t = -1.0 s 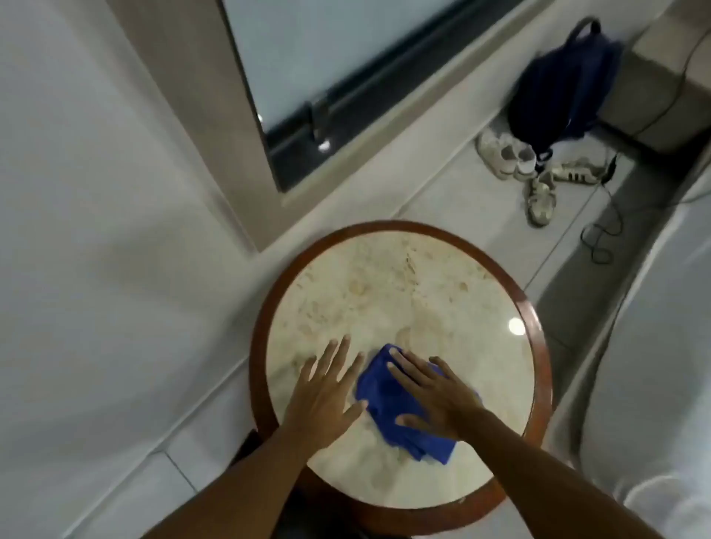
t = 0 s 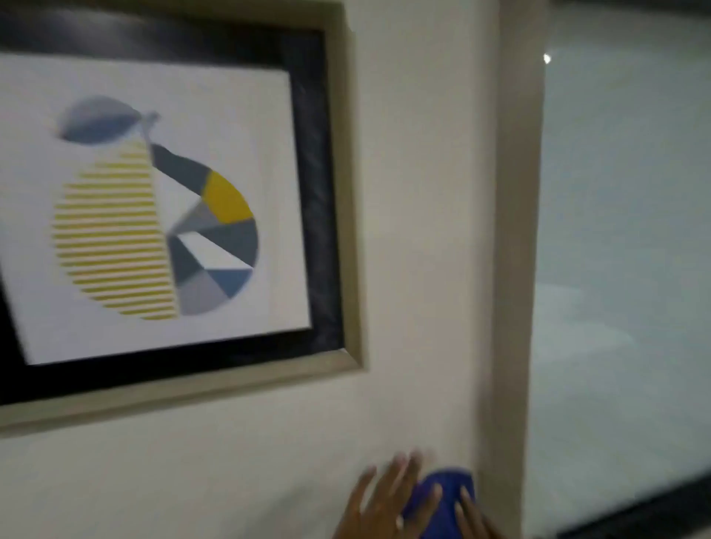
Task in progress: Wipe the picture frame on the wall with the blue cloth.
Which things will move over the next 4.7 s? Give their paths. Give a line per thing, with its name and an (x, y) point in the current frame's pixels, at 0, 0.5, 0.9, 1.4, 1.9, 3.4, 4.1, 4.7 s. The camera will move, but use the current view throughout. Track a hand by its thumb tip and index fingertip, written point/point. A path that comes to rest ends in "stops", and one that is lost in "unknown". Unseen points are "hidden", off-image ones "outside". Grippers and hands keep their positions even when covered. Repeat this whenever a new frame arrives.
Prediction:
blue cloth: (442, 502) (313, 309) (301, 125) (316, 217) (308, 309) (305, 274) (309, 299) (309, 329)
left hand: (410, 518)/(426, 488) (246, 277)/(233, 216) (247, 276)/(226, 218) stops
right hand: (420, 504)/(426, 465) (275, 296)/(320, 266) (255, 117)/(304, 62) (260, 209)/(307, 165) (286, 278)/(329, 255) (261, 260)/(310, 218) (273, 267)/(326, 241) (313, 294)/(350, 304)

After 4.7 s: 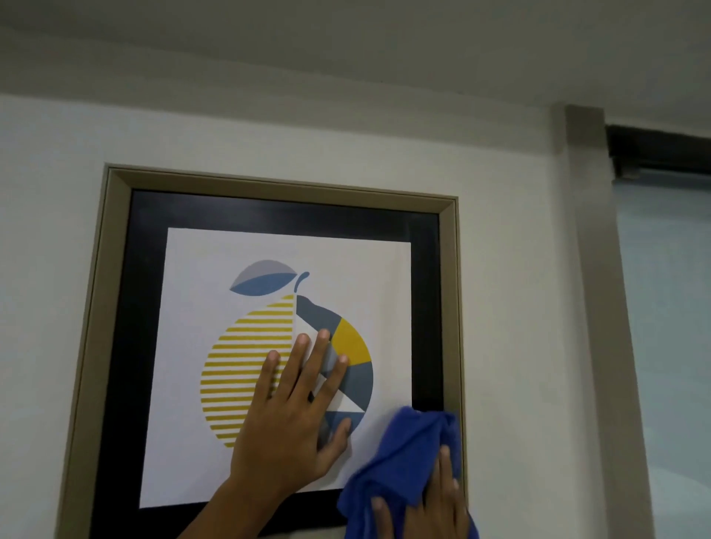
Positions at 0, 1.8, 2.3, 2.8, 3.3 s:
blue cloth: (408, 483) (404, 480) (399, 311) outside outside
left hand: (348, 416)/(338, 352) (347, 417)/(338, 352) (349, 419)/(339, 354) outside/(441, 466) outside
right hand: (418, 443)/(446, 453) (524, 449)/(512, 419) (373, 304)/(414, 260) outside/(465, 514) outside

